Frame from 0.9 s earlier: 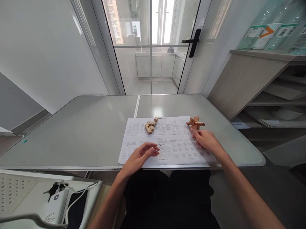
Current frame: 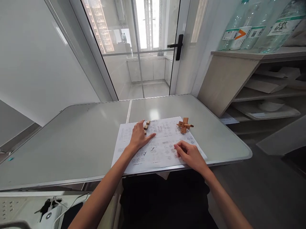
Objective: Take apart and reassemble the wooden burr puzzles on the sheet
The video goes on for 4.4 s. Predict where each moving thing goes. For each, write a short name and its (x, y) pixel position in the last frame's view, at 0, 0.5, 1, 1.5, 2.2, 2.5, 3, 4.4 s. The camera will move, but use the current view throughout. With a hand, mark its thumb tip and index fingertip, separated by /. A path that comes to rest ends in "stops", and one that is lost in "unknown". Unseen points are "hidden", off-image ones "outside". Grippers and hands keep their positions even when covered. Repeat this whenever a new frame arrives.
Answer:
light notched wooden puzzle piece: hidden hidden hidden hidden (169, 148) (169, 148) (169, 148) (177, 142)
light notched wooden puzzle piece: (145, 127) (147, 127) (156, 140) (166, 147) (168, 148) (169, 147) (168, 148) (173, 153)
left hand: (155, 134)/(146, 120) (153, 133)/(151, 122) (164, 148)/(159, 136) (176, 157)/(169, 142) (177, 160)/(171, 139) (171, 158)/(167, 140) (167, 157)/(163, 142) (157, 144)/(161, 146)
right hand: (175, 145)/(178, 153) (175, 145)/(178, 153) (174, 145)/(178, 153) (175, 145)/(177, 152) (175, 145)/(178, 152) (174, 148)/(176, 152) (171, 156)/(170, 150) (177, 149)/(179, 134)

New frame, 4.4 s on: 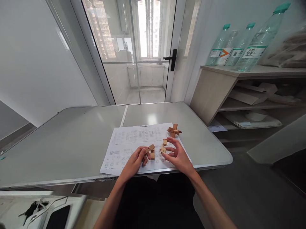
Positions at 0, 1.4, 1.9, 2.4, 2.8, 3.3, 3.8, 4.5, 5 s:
light notched wooden puzzle piece: (164, 147) hidden (148, 157) (148, 158) (150, 157) (165, 146) (163, 148) (166, 144) (167, 151)
light notched wooden puzzle piece: (153, 155) (153, 155) (153, 155) (153, 155) (153, 155) (153, 155) (154, 150) (157, 149) (154, 156)
light notched wooden puzzle piece: (151, 148) hidden hidden hidden hidden (144, 152) hidden hidden (145, 149)
left hand: (146, 149)/(150, 151) (152, 156)/(151, 148) (147, 153)/(151, 146) (145, 153)/(150, 147) (145, 151)/(150, 147) (141, 144)/(143, 151) (155, 151)/(151, 142) (159, 156)/(156, 143) (156, 170)/(155, 142)
right hand: (163, 153)/(167, 139) (154, 163)/(141, 145) (147, 166)/(143, 150) (146, 167)/(144, 149) (146, 168)/(149, 147) (162, 151)/(165, 141) (159, 154)/(162, 143) (162, 150)/(167, 138) (165, 161)/(166, 142)

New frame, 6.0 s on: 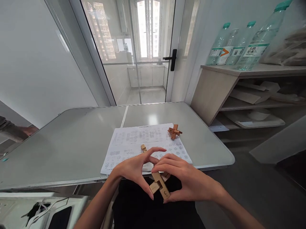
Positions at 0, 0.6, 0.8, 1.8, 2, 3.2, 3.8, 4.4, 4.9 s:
light notched wooden puzzle piece: (162, 186) (163, 187) (161, 189) (156, 198) (156, 198) (151, 173) (132, 155) (132, 156) (139, 156)
light notched wooden puzzle piece: (156, 185) (159, 186) (159, 187) (153, 196) (153, 196) (146, 171) (131, 162) (129, 164) (137, 166)
light notched wooden puzzle piece: (144, 149) (144, 149) (144, 149) (144, 149) (144, 149) (144, 149) (144, 151) (139, 156) (143, 159)
left hand: (153, 204)/(166, 151) (153, 207)/(169, 156) (154, 208)/(170, 156) (149, 221)/(166, 164) (148, 219)/(166, 164) (152, 167)/(157, 168) (131, 154)/(134, 153) (130, 155)/(132, 153) (137, 156)/(139, 151)
right hand: (164, 205)/(152, 176) (166, 211)/(152, 175) (165, 213)/(151, 178) (156, 214)/(148, 187) (156, 216)/(148, 186) (152, 179)/(147, 160) (147, 156)/(147, 153) (147, 151)/(146, 151) (147, 154)/(149, 154)

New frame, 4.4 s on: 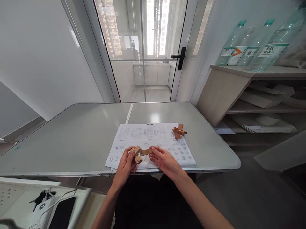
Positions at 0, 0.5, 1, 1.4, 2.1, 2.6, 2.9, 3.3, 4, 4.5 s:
light notched wooden puzzle piece: (137, 152) (144, 152) (150, 159) (157, 164) (156, 158) (163, 163) (163, 164) (170, 168) (170, 171) (160, 165)
light notched wooden puzzle piece: (138, 158) (146, 161) (151, 165) (158, 171) (159, 165) (166, 171) (165, 170) (170, 176) (171, 177) (162, 173)
light notched wooden puzzle piece: (146, 152) (149, 155) (156, 163) (166, 169) (168, 167) (172, 169) (169, 169) (176, 173) (174, 175) (162, 170)
left hand: (135, 150)/(137, 149) (142, 152)/(143, 147) (160, 171)/(153, 152) (164, 179)/(160, 156) (163, 171)/(160, 155) (171, 179)/(168, 156) (172, 179)/(169, 157) (168, 179)/(174, 161) (167, 178)/(174, 163) (171, 181)/(166, 158)
right hand: (152, 148)/(151, 148) (152, 151)/(153, 151) (157, 155)/(157, 155) (162, 164)/(162, 163) (171, 155)/(161, 155) (172, 155)/(163, 159) (171, 159)/(163, 155) (180, 155)/(168, 158) (178, 157)/(168, 160) (169, 165)/(162, 159)

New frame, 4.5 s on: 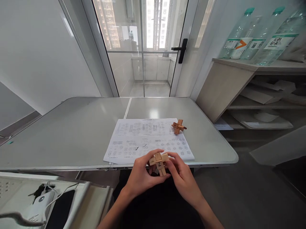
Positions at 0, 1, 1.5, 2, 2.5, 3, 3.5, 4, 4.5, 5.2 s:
light notched wooden puzzle piece: (159, 160) (157, 164) (159, 166) (159, 170) (179, 143) (182, 137) stops
light notched wooden puzzle piece: (161, 167) (159, 172) (160, 176) (159, 169) (179, 143) (182, 137) stops
light notched wooden puzzle piece: (160, 165) (158, 169) (157, 171) (160, 175) (179, 143) (182, 137) stops
left hand: (170, 176)/(165, 154) (166, 181)/(163, 157) (169, 186)/(165, 159) (163, 177)/(165, 158) (144, 157)/(144, 147) (118, 143)/(117, 138) (117, 143)/(112, 136) (116, 143)/(111, 136) (116, 144)/(114, 138) (116, 144)/(114, 138)
right hand: (168, 160)/(161, 154) (165, 165)/(160, 161) (165, 169)/(161, 165) (165, 167)/(165, 177) (183, 140)/(184, 145) (185, 139)/(190, 142) (180, 144)/(182, 149) stops

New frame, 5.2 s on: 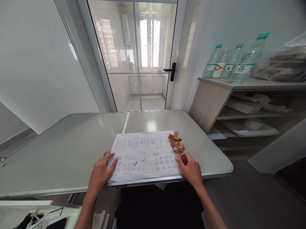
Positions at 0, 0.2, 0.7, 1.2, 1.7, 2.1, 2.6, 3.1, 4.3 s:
dark wooden cross puzzle: (175, 139) (175, 139) (175, 139) (175, 139) (175, 139) (175, 139) (175, 139) (175, 139) (161, 146)
left hand: (116, 160)/(114, 154) (116, 160)/(114, 154) (116, 160)/(115, 154) (116, 159)/(115, 154) (117, 159)/(115, 154) (117, 159)/(115, 154) (117, 160)/(115, 155) (116, 160)/(114, 155) (126, 160)/(124, 150)
right hand: (178, 156)/(180, 161) (178, 156)/(180, 160) (178, 156)/(180, 161) (178, 156)/(180, 161) (178, 156)/(180, 161) (178, 156)/(180, 161) (178, 156)/(180, 161) (187, 142)/(187, 145) (170, 143)/(167, 144)

